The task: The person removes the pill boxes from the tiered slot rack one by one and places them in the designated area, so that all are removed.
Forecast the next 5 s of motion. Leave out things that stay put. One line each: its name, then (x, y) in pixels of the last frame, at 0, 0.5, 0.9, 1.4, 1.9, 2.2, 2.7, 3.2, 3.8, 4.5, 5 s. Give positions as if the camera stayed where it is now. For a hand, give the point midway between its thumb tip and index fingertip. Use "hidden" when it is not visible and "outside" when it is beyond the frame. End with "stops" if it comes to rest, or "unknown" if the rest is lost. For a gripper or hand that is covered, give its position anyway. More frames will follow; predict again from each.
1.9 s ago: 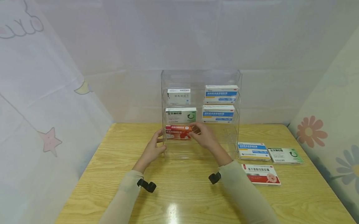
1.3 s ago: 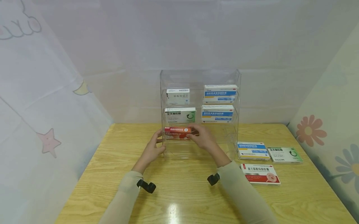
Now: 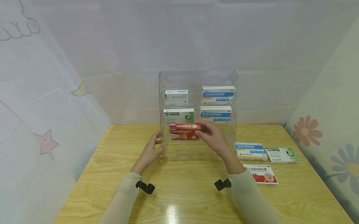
red pill box: (185, 132) (191, 138) (198, 141) (210, 144) (224, 148) (234, 151) (251, 159) (272, 165) (290, 172) (298, 175) (296, 175)
right hand: (190, 128) (197, 132) (204, 135) (216, 139) (230, 143) (242, 147) (261, 153) (283, 159) (296, 163) (306, 165) (304, 165)

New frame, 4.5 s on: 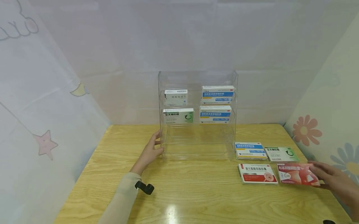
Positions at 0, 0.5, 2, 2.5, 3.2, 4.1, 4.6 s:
right hand: (305, 165) (303, 164) (259, 136) (246, 126) (237, 116) (230, 108) (226, 106)

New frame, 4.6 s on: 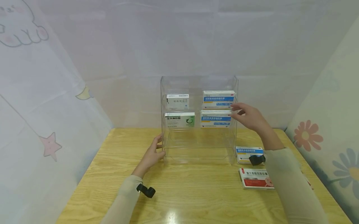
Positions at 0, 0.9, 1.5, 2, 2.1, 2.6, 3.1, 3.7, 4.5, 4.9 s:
blue, white and yellow pill box: (216, 119) (216, 119) (218, 113) (222, 118) (222, 122) (221, 137) (220, 150) (220, 163) (220, 173) (220, 173)
right hand: (226, 110) (220, 113) (223, 109) (229, 114) (228, 117) (227, 132) (227, 146) (227, 156) (226, 163) (226, 163)

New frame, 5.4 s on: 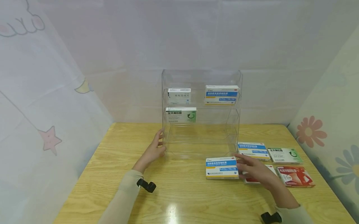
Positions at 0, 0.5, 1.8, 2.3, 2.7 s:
right hand: (232, 160) (234, 157) (202, 121) (196, 112) (192, 109)

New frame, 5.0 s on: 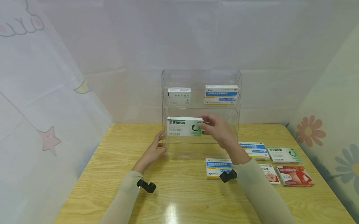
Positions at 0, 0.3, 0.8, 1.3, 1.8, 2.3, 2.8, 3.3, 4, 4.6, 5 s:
green and white pill box: (185, 126) (185, 134) (186, 145) (187, 156) (186, 163) (184, 166) (183, 168) stops
right hand: (193, 122) (193, 129) (194, 139) (194, 149) (192, 155) (190, 158) (188, 160) (190, 159) (196, 153) (195, 127) (195, 112)

